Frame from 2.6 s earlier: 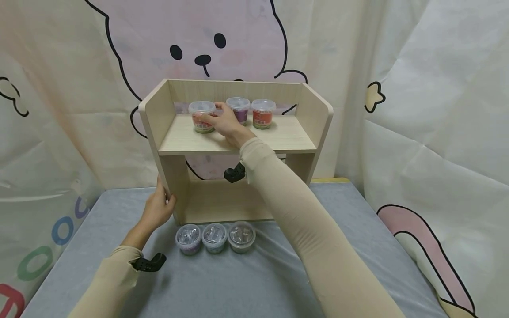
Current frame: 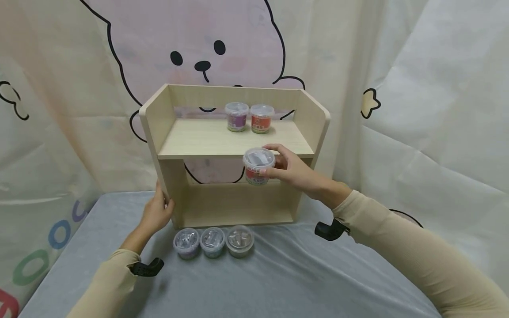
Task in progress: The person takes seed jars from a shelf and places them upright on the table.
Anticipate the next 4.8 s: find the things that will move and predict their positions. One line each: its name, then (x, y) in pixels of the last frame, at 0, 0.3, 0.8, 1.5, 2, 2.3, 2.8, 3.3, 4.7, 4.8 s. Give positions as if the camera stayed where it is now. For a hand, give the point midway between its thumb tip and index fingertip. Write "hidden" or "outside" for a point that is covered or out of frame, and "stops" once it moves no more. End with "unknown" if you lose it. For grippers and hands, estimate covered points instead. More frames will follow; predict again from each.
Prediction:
red-label seed jar: (258, 166) (265, 175) (266, 202) (270, 217) (271, 227) (270, 234) (267, 237) stops
right hand: (265, 160) (271, 172) (272, 201) (276, 219) (277, 228) (275, 234) (272, 237) (271, 237) (267, 171) (263, 156)

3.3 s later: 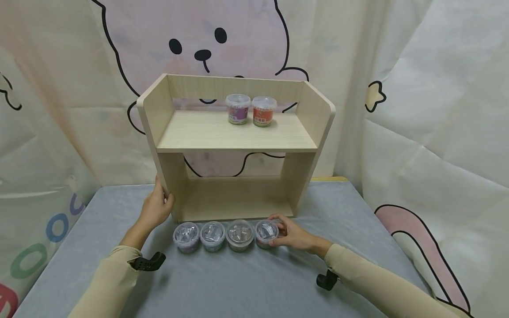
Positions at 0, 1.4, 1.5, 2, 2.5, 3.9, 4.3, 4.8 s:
purple-label seed jar: (238, 109) (238, 109) (238, 109) (238, 109) (236, 107) (238, 118) (247, 126) (269, 148)
right hand: (272, 233) (269, 167) (266, 151) (245, 105) (242, 98) (245, 109) (255, 116) (276, 139)

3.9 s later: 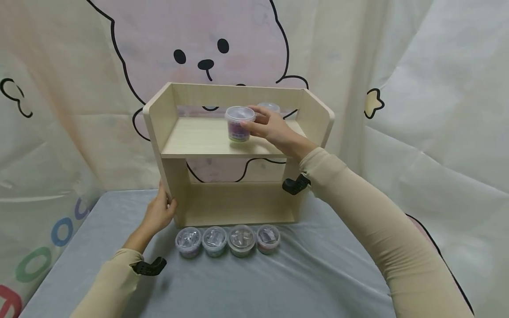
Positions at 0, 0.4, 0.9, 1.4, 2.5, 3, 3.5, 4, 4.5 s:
purple-label seed jar: (239, 124) (248, 132) (269, 152) (280, 178) (294, 197) (295, 204) (296, 210) (296, 221) (295, 230)
right hand: (246, 115) (256, 122) (276, 144) (287, 173) (300, 195) (302, 203) (302, 209) (302, 220) (302, 229)

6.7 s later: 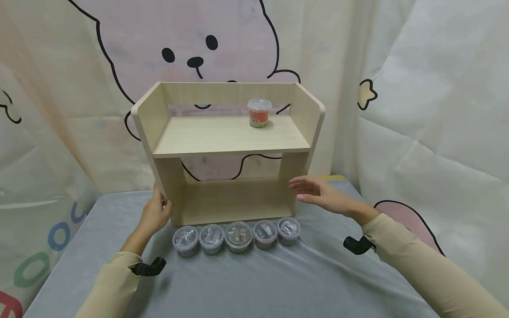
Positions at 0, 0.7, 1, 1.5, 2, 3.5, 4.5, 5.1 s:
right hand: (297, 191) (289, 167) (285, 149) (276, 114) (271, 103) (263, 105) (266, 105) (272, 105)

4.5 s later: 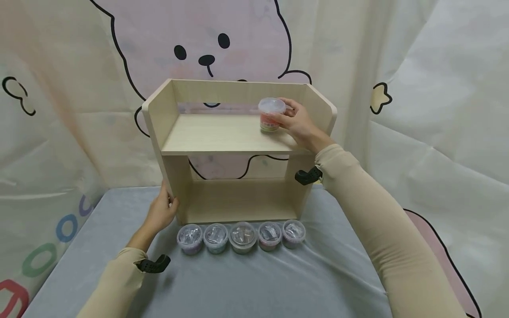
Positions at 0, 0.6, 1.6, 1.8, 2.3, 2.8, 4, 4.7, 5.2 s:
orange-label seed jar: (271, 115) (275, 115) (283, 142) (282, 150) (285, 175) (292, 193) (315, 209) (323, 220) (320, 227)
right hand: (277, 106) (282, 106) (290, 132) (291, 143) (292, 170) (300, 190) (323, 206) (331, 217) (329, 224)

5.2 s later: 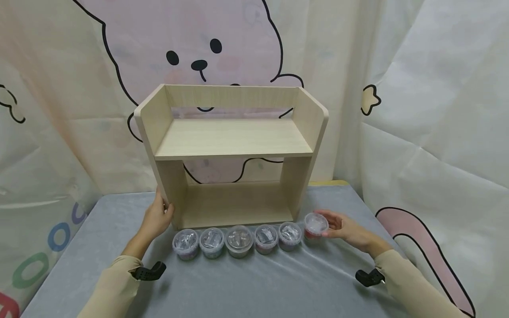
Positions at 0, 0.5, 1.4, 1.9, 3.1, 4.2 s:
right hand: (324, 224) (323, 226) (320, 230) (320, 230) (324, 220) (324, 211)

